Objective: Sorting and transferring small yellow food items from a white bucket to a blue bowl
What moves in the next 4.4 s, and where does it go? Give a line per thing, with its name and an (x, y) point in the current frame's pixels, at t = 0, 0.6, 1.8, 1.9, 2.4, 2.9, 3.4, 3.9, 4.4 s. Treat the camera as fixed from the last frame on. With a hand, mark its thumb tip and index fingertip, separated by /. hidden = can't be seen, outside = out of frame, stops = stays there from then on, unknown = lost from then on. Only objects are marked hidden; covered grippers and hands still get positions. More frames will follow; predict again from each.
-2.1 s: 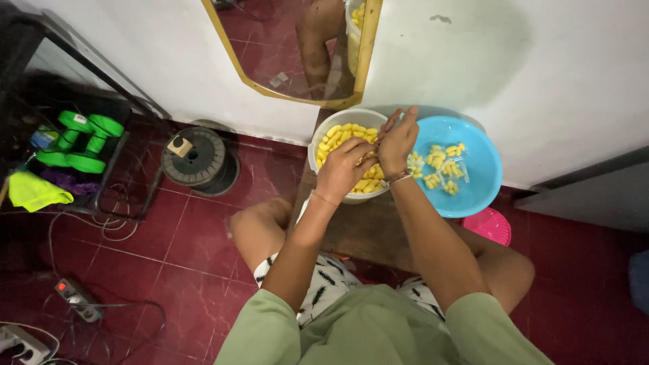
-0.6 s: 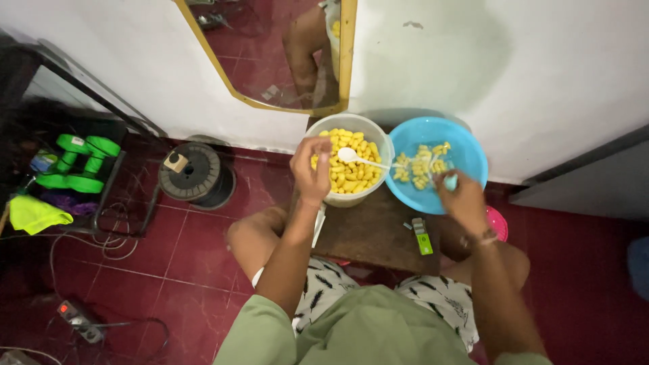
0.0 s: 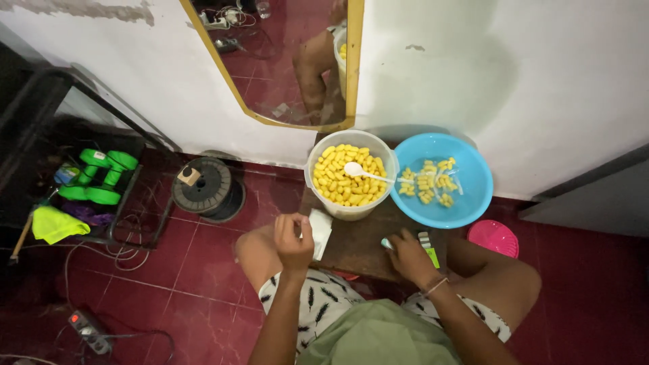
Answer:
small clear plastic bag: hidden hidden (308, 223) (305, 217) (344, 168) (349, 161) (347, 155) stops
left hand: (302, 217)/(304, 227) (323, 235)/(320, 235) (314, 227)/(308, 226) (307, 223)/(303, 222) (345, 178)/(345, 177) (353, 164)/(349, 154) (339, 150)/(338, 143) (344, 154)/(341, 153) (347, 157)/(350, 151)
right hand: (389, 252)/(388, 241) (381, 246)/(387, 234) (382, 242)/(386, 234) (380, 240)/(381, 234) (346, 171)/(346, 159) (354, 150)/(354, 149) (365, 149)/(371, 147) (346, 165)/(348, 151) (347, 164)/(351, 148)

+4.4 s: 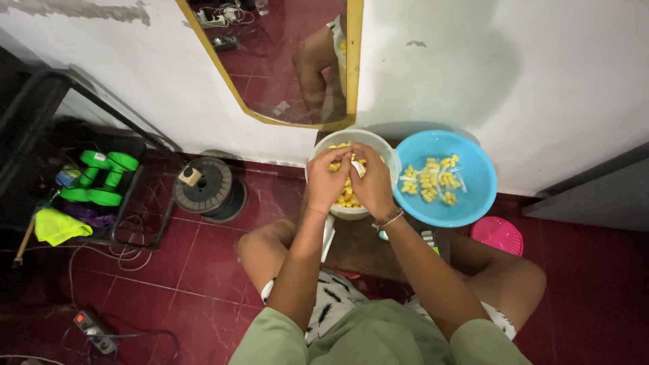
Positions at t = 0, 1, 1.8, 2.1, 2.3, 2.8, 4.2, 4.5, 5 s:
small clear plastic bag: (347, 154) (354, 156) (354, 156) (355, 157) (356, 158) (359, 160) (345, 163) stops
left hand: (349, 155)/(352, 149) (357, 163)/(348, 150) (358, 163)/(350, 149) (360, 165)/(349, 152) (361, 166)/(353, 154) (357, 162)/(356, 155) (349, 156)/(339, 157) stops
right hand: (350, 163)/(354, 145) (360, 156)/(358, 151) (362, 156)/(364, 144) (363, 155)/(361, 148) (368, 156)/(362, 144) (370, 156)/(363, 144) (369, 160)/(370, 162) (372, 160)/(372, 166) (366, 164)/(367, 173)

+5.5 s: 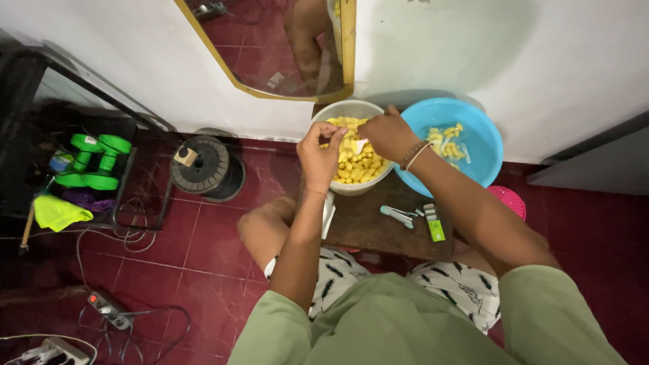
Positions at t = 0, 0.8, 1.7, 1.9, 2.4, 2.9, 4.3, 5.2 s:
white plastic spoon: (362, 144) (359, 150) (362, 160) (364, 162) (369, 166) (377, 145) (379, 115) (365, 111)
small clear plastic bag: (343, 136) (344, 137) (344, 137) (344, 136) (344, 137) (346, 139) (357, 134) (355, 131)
left hand: (346, 129)/(335, 131) (347, 130)/(338, 130) (347, 129)/(338, 132) (347, 129)/(338, 132) (347, 129)/(338, 132) (349, 131)/(339, 132) (357, 134)/(352, 125) (354, 133)/(350, 128)
right hand: (373, 136)/(368, 141) (374, 140)/(371, 144) (372, 149)/(370, 154) (375, 152)/(373, 155) (379, 158)/(379, 161) (391, 134)/(389, 135) (396, 102)/(392, 106) (396, 96)/(397, 107)

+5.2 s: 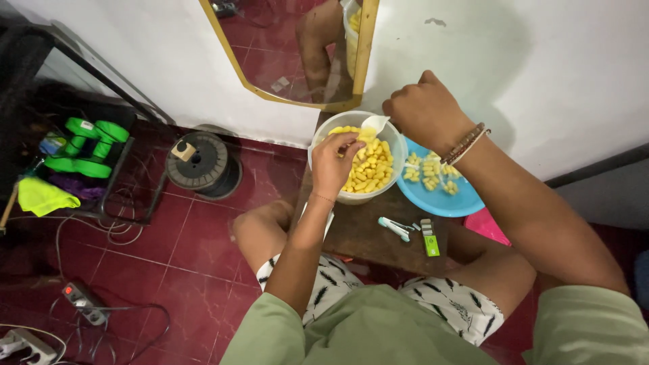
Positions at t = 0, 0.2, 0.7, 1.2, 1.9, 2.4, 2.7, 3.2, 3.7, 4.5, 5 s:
white plastic spoon: (376, 123) (379, 120) (368, 119) (385, 147) (365, 155) stops
small clear plastic bag: (363, 141) (364, 140) (362, 140) (348, 130) (354, 133) (354, 133) (355, 135) (358, 134) (350, 127) (348, 133) (350, 133)
left hand: (362, 143)/(358, 137) (362, 142)/(357, 139) (362, 144)/(350, 141) (352, 131)/(347, 121) (364, 143)/(356, 125) (361, 143)/(356, 127) (363, 144)/(357, 129) (354, 134)/(353, 126) (336, 124)/(342, 120) (343, 128)/(339, 130) (347, 127)/(342, 123)
right hand: (407, 111)/(407, 122) (413, 107)/(408, 116) (394, 109)/(399, 119) (404, 140)/(401, 148) (364, 125)/(362, 121) (359, 129)/(366, 114) (356, 130)/(363, 115) (360, 127)/(362, 104) (355, 121)/(368, 99) (354, 127)/(359, 107) (354, 128)/(352, 122)

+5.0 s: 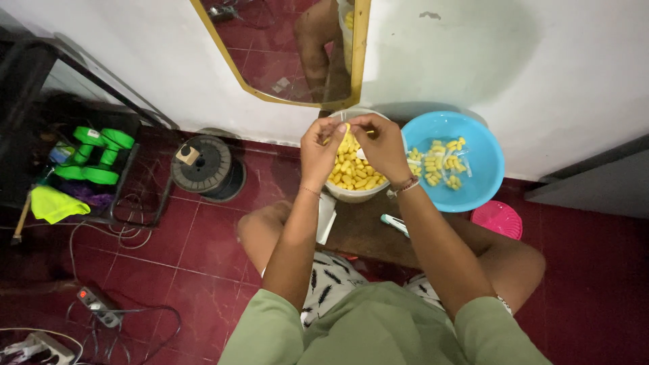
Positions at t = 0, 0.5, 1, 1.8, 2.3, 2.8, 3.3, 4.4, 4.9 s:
right hand: (352, 127)/(350, 121) (355, 128)/(354, 118) (351, 135)/(352, 128) (358, 122)/(361, 107) (362, 120)/(370, 115) (364, 127)/(364, 120) (368, 127)/(366, 128) (362, 131)/(363, 125) (359, 130)/(361, 122)

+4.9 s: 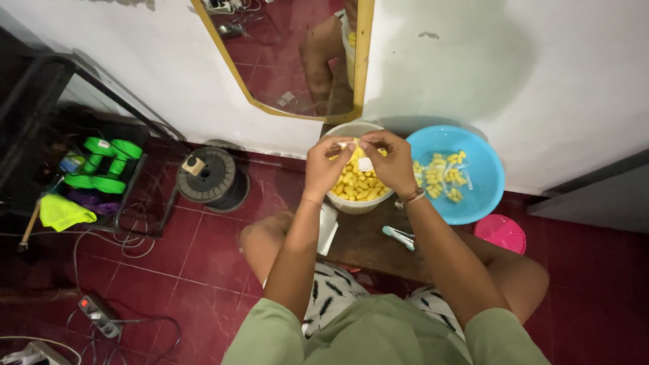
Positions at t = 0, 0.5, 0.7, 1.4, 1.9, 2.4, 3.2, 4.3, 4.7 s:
light blue stapler: (399, 237) (399, 237) (392, 232) (408, 162) (376, 135) (372, 139) (388, 134) stops
small clear plastic bag: (354, 151) (350, 153) (353, 149) (353, 160) (356, 159) (359, 161) (366, 156) (366, 157) (367, 162)
left hand: (354, 146)/(353, 137) (350, 146)/(349, 143) (352, 147)/(350, 144) (360, 154)/(360, 152) (359, 156)/(359, 155) (360, 157)/(359, 155) (364, 159)/(362, 146) (365, 159)/(369, 145) (369, 162)/(374, 150)
right hand: (359, 143)/(361, 135) (400, 181)/(405, 182) (388, 240)/(400, 230) (406, 156)/(391, 170) (377, 116)/(369, 137) (387, 113)/(367, 138) (410, 113)/(388, 131) stops

